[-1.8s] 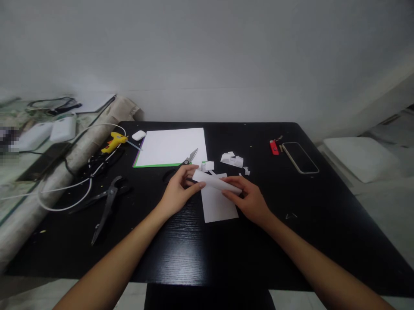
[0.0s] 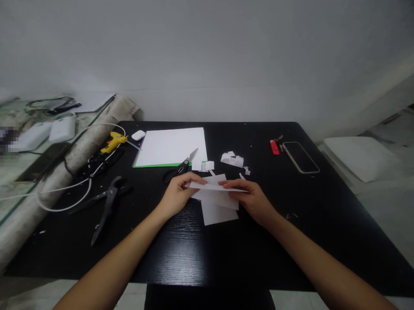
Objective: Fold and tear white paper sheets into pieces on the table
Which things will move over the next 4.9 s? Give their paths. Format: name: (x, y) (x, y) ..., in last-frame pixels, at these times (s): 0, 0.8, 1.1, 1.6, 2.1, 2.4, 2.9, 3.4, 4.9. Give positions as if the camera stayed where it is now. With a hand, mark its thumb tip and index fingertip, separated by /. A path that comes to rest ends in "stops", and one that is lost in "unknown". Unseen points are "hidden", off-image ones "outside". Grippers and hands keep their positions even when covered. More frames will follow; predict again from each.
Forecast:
white paper sheet: (217, 193) (216, 192) (214, 200) (211, 199) (220, 217) (211, 204) (216, 211) (201, 194) (216, 200)
left hand: (202, 185)/(204, 184) (198, 178)/(206, 176) (212, 192)/(211, 194) (204, 186)/(203, 190) (215, 202)/(214, 204) (205, 190)/(203, 192) (211, 198)/(211, 199) (195, 181)/(195, 183) (200, 182)/(199, 185)
right hand: (229, 193)/(224, 187) (220, 195)/(220, 192) (218, 199)/(216, 199) (220, 195)/(219, 200) (216, 205)/(216, 209) (219, 201)/(220, 205) (218, 204)/(219, 205) (221, 200)/(224, 201) (223, 189)/(224, 192)

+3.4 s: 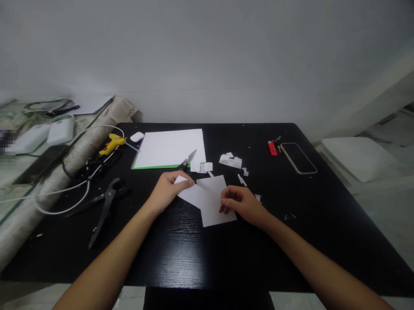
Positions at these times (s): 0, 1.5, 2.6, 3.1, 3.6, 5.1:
white paper sheet: (199, 195) (214, 202) (213, 204) (211, 210) (211, 205) (202, 196)
left hand: (193, 182)/(193, 184) (198, 183)/(198, 187) (200, 192)/(199, 196) (204, 201)/(204, 204) (196, 186)/(194, 189) (186, 171)/(185, 177)
right hand: (220, 202)/(222, 202) (221, 191)/(222, 193) (220, 192)/(220, 195) (217, 197)/(217, 200) (216, 203)/(217, 202) (220, 204)/(224, 204)

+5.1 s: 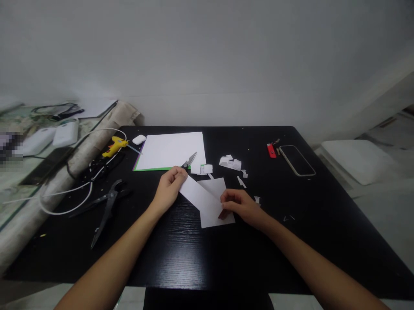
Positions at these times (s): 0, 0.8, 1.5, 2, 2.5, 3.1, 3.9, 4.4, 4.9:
white paper sheet: (202, 197) (217, 204) (216, 198) (217, 200) (214, 202) (212, 193) (214, 195) (209, 234) (217, 232)
left hand: (186, 173)/(185, 179) (200, 182)/(201, 182) (200, 183)/(200, 181) (205, 188)/(201, 180) (208, 193)/(205, 193) (201, 182)/(194, 182) (206, 197)/(202, 183) (213, 205)/(214, 205) (214, 206)/(213, 210)
right hand: (219, 205)/(223, 205) (218, 202)/(220, 203) (219, 197)/(217, 194) (218, 200)/(217, 192) (217, 209)/(215, 191) (220, 197)/(223, 186) (226, 185)/(229, 179) (212, 214)/(215, 200) (215, 204)/(216, 205)

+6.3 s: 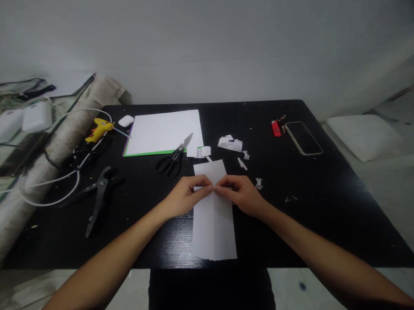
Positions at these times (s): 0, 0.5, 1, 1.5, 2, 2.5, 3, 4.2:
white paper sheet: (214, 222) (212, 218) (208, 208) (210, 199) (209, 197) (207, 194) (211, 181) (218, 174)
left hand: (213, 186)/(212, 194) (211, 180)/(209, 190) (204, 175)/(203, 182) (202, 168)/(196, 179) (198, 171)/(194, 183) (194, 168)/(189, 181) stops
right hand: (214, 188)/(214, 193) (215, 183)/(216, 188) (216, 180)/(217, 183) (218, 178)/(222, 182) (218, 177)/(224, 185) (218, 177)/(222, 182) (217, 179)/(218, 183) (216, 180)/(219, 187)

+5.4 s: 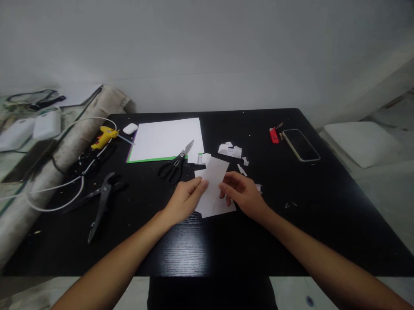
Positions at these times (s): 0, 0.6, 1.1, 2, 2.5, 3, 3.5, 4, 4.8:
white paper sheet: (212, 186) (212, 192) (215, 197) (216, 182) (216, 186) (214, 187) (214, 188) (213, 190) (207, 190)
left hand: (207, 182)/(202, 196) (210, 184)/(208, 182) (212, 190)/(210, 185) (212, 188)/(209, 197) (212, 188)/(207, 191) (210, 187)/(210, 179) (211, 187)/(213, 180) (211, 187)/(213, 180) (214, 187)/(208, 182)

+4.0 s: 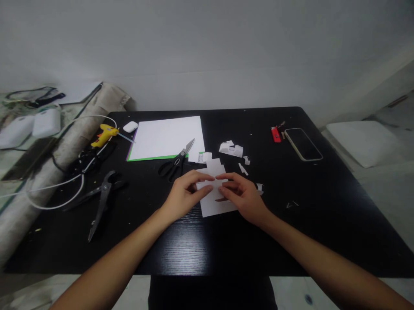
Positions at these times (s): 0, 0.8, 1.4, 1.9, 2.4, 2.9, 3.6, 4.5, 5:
white paper sheet: (213, 189) (208, 189) (203, 186) stops
left hand: (211, 186)/(214, 179) (215, 187)/(209, 181) (214, 191)/(210, 185) (214, 195)/(210, 186) (213, 196)/(210, 186) (214, 196)/(211, 186) stops
right hand: (218, 188)/(216, 179) (218, 188)/(220, 183) (214, 198)/(216, 191) (215, 199)/(217, 194) stops

